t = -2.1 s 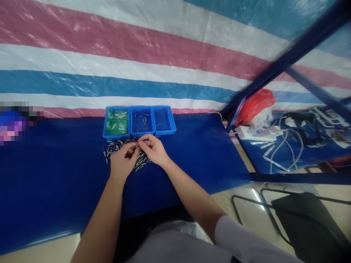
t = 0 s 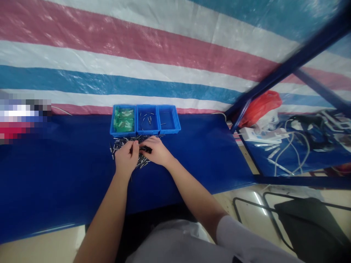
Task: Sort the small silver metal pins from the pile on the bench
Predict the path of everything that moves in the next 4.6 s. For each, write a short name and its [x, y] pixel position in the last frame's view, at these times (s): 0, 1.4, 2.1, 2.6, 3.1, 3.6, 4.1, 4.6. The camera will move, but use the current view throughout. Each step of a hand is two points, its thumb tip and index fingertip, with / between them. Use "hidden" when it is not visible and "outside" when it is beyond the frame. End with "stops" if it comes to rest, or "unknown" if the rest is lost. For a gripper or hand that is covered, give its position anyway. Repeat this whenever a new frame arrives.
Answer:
right hand: [141, 151]/[138, 149] [145, 140]/[147, 132] [144, 139]/[147, 129] [144, 140]/[145, 133] [146, 138]/[147, 131] [143, 141]/[144, 138] [144, 141]/[142, 141] [144, 140]/[141, 139]

